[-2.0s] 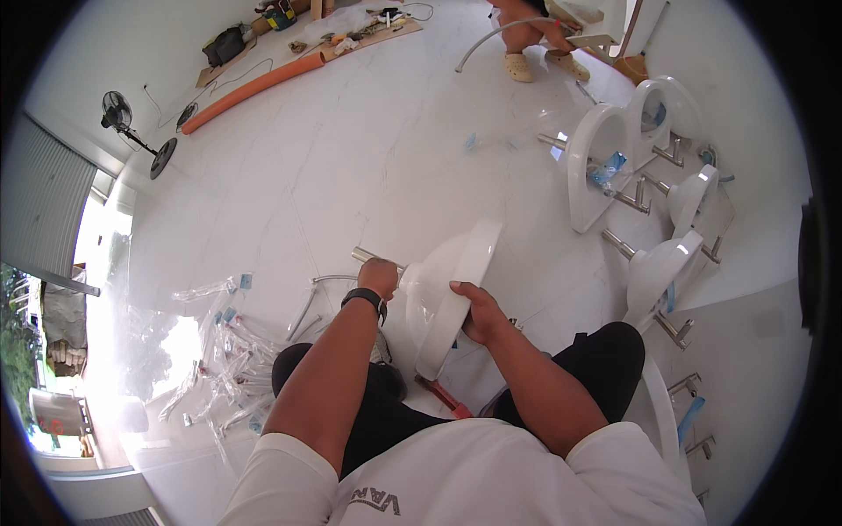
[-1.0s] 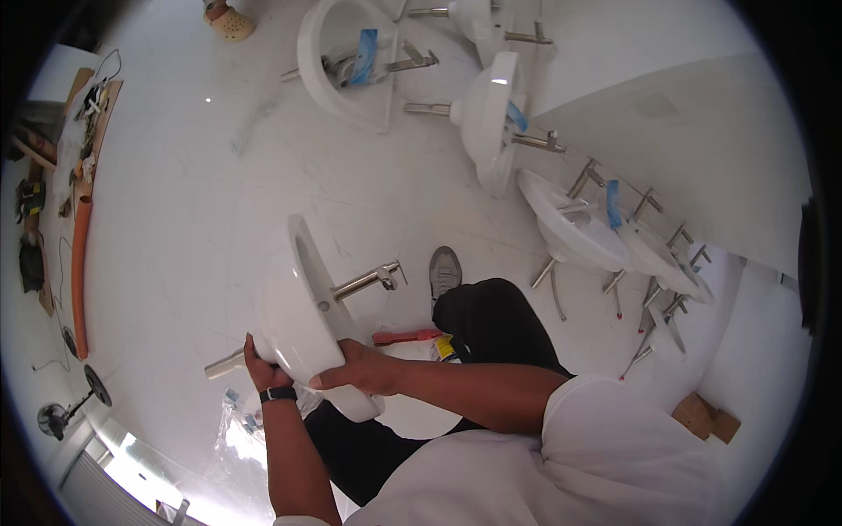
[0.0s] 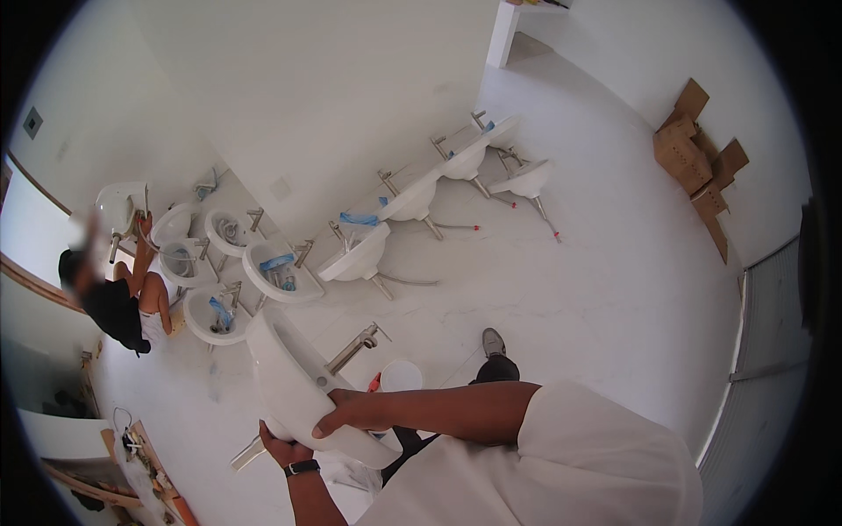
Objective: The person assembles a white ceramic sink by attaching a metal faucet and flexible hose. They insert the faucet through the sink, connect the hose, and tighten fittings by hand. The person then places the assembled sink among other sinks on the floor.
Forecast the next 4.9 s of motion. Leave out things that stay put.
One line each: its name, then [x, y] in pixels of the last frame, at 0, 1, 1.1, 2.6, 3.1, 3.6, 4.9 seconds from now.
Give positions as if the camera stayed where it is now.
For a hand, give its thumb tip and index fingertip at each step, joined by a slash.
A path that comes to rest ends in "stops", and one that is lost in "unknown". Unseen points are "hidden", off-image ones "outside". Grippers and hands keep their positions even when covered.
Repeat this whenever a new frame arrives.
white ceramic sink with faucet: [305, 392] [556, 249] [554, 246] [521, 222] [507, 232] [499, 224] [491, 216]
left hand: [257, 421]/[272, 404] [503, 277]/[506, 276] [503, 275]/[506, 275] [504, 262]/[505, 262] [501, 276]/[499, 272] [507, 265]/[502, 260] [500, 249]/[494, 243]
right hand: [319, 436]/[311, 414] [577, 235]/[560, 252] [575, 233]/[559, 250] [528, 209]/[523, 222] [516, 219]/[514, 232] [507, 213]/[504, 222] [504, 203]/[498, 212]

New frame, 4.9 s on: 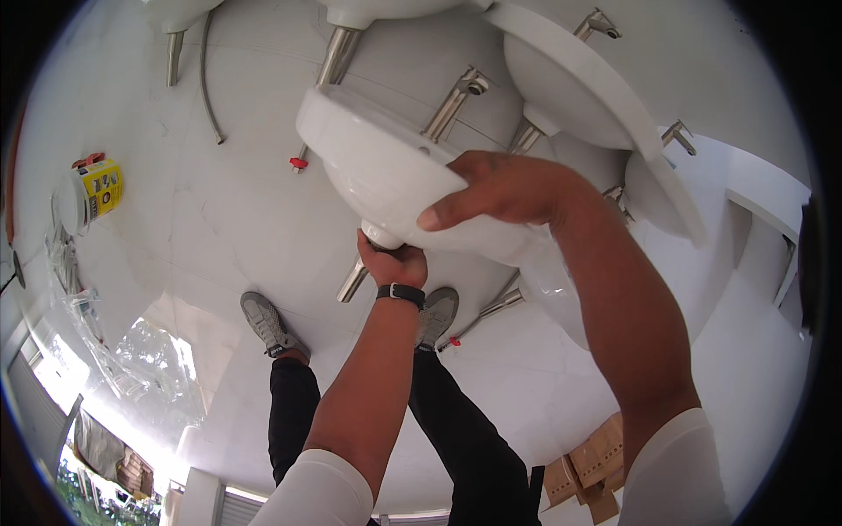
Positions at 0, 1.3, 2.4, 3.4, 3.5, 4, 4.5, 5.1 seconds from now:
white ceramic sink with faucet: [401, 178] [392, 204] [399, 198] stops
left hand: [358, 229]/[379, 207] [369, 242]/[399, 236] unknown
right hand: [426, 230]/[419, 199] [380, 320]/[383, 272] [478, 509]/[483, 503] [242, 513]/[254, 499] [192, 504]/[202, 487] [139, 416]/[152, 413] [24, 298]/[29, 286] unknown

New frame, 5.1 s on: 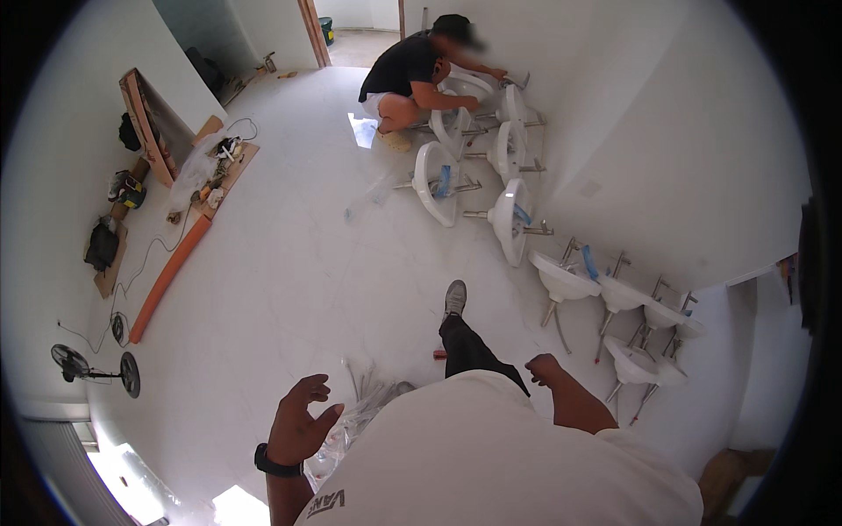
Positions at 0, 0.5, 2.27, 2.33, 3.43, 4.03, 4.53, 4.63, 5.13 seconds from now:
white ceramic sink with faucet: [510, 221] [510, 221] [466, 261] [464, 265] [436, 281] [445, 282] [449, 282] stops
bagged drain trap with blue label: [521, 217] [521, 217] [486, 253] [482, 258] [435, 278] [444, 280] [448, 279] [449, 280] [453, 285]
left hand: [342, 409]/[323, 378] [365, 384]/[354, 382] [300, 387]/[301, 390] [301, 395]/[304, 402] [293, 459]/[295, 458] [322, 462]/[322, 462] [337, 455]/[336, 455] [338, 454]/[337, 454] [321, 447]/[320, 448]
right hand: [526, 372]/[532, 374] [494, 261]/[504, 275] [466, 264]/[478, 263] [465, 273]/[478, 270] [441, 299]/[435, 293] [451, 296]/[447, 296] [457, 295]/[454, 295] [457, 296]/[454, 296] [458, 306]/[456, 306]

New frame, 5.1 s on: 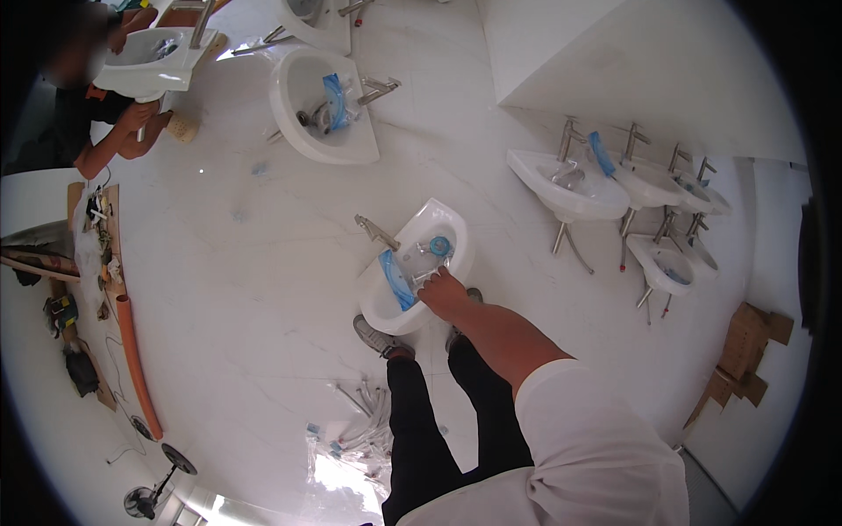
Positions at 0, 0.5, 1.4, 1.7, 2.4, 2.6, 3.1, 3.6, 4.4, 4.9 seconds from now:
left hand: [361, 514]/[360, 509] [361, 504]/[356, 499] [433, 333]/[417, 315] [429, 362]/[409, 341] [424, 486]/[425, 469] [430, 464]/[430, 453] [502, 508]/[499, 503] [514, 363]/[499, 344] [504, 338]/[499, 329] [381, 465]/[365, 457]
right hand: [433, 299]/[430, 298] [432, 304]/[431, 303] [442, 314]/[436, 304] [490, 384]/[489, 370] [556, 476]/[555, 470] [563, 466]/[562, 458] [611, 406]/[605, 403] [518, 333]/[512, 323] [491, 338]/[478, 322] [472, 329]/[467, 316]

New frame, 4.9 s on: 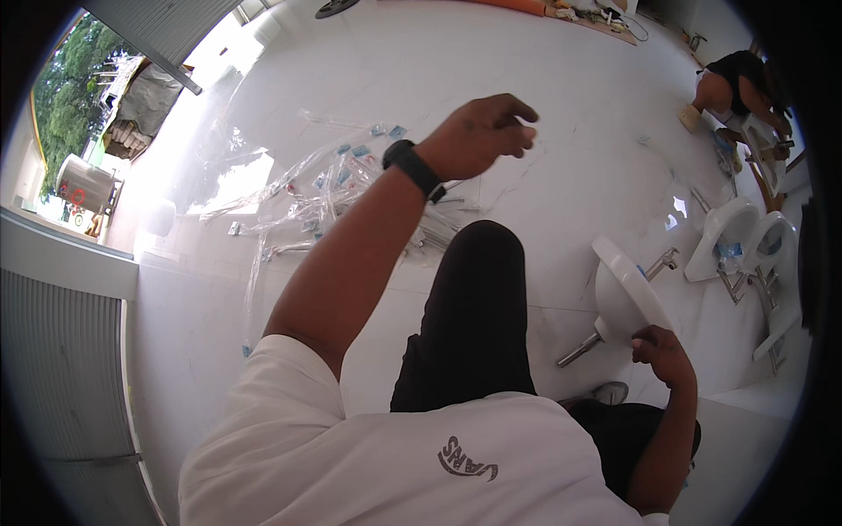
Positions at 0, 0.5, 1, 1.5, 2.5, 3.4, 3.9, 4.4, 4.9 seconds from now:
braided flexible hose with red cap: hidden hidden [402, 251] [375, 189] [694, 261] [673, 233] [701, 256] [728, 330] [731, 396]
clear plastic hose wrapper: hidden hidden [402, 251] [375, 189] [694, 261] [673, 257] [646, 291] [674, 286] [631, 214]
left hand: [523, 146]/[527, 133] [418, 252]/[410, 253] [387, 242]/[378, 247] [435, 201]/[424, 191] [725, 103]/[720, 119] [690, 183]/[685, 209] [690, 284]/[672, 286] [672, 307]/[674, 282] [587, 177]/[576, 175]
right hand: [636, 347]/[637, 343] [623, 379]/[630, 368] [620, 408]/[627, 399] [632, 298]/[637, 279] [674, 304]/[660, 307] [664, 286]/[649, 301] [723, 296]/[710, 286] [770, 350]/[758, 341] [758, 444]/[756, 437]

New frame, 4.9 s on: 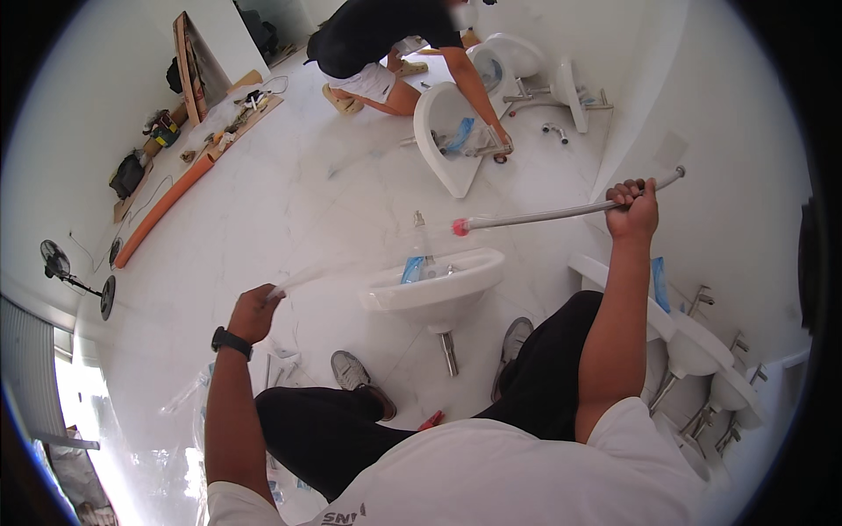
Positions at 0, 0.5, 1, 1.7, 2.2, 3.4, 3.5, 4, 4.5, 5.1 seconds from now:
braided flexible hose with red cap: [572, 212] [578, 227] [539, 244] [360, 317] [324, 300] [358, 256] [359, 262] [389, 312] [337, 294] [473, 325]
clear plastic hose wrapper: [335, 267] [213, 437] [193, 458] hidden hidden hidden hidden hidden hidden hidden
bagged drain trap with blue label: [426, 270] [426, 270] [426, 270] [426, 270] [426, 270] [546, 238] [549, 280] [531, 310] [531, 310] hidden
left hand: [280, 299]/[279, 302] [226, 444]/[219, 448] [207, 479]/[190, 485] [314, 237]/[333, 231] [321, 241]/[334, 237] [366, 245]/[373, 252] [365, 247]/[376, 253] [386, 267]/[397, 268] [203, 252]/[212, 249] [364, 349]/[353, 336]
right hand: [649, 178]/[637, 182] [642, 174]/[638, 186] [572, 164]/[562, 177] [373, 345]/[384, 340] [446, 272]/[456, 254] [550, 246]/[552, 237] [551, 278]/[553, 272] [505, 269]/[507, 258] [463, 345]/[459, 328] [538, 230]/[526, 226]

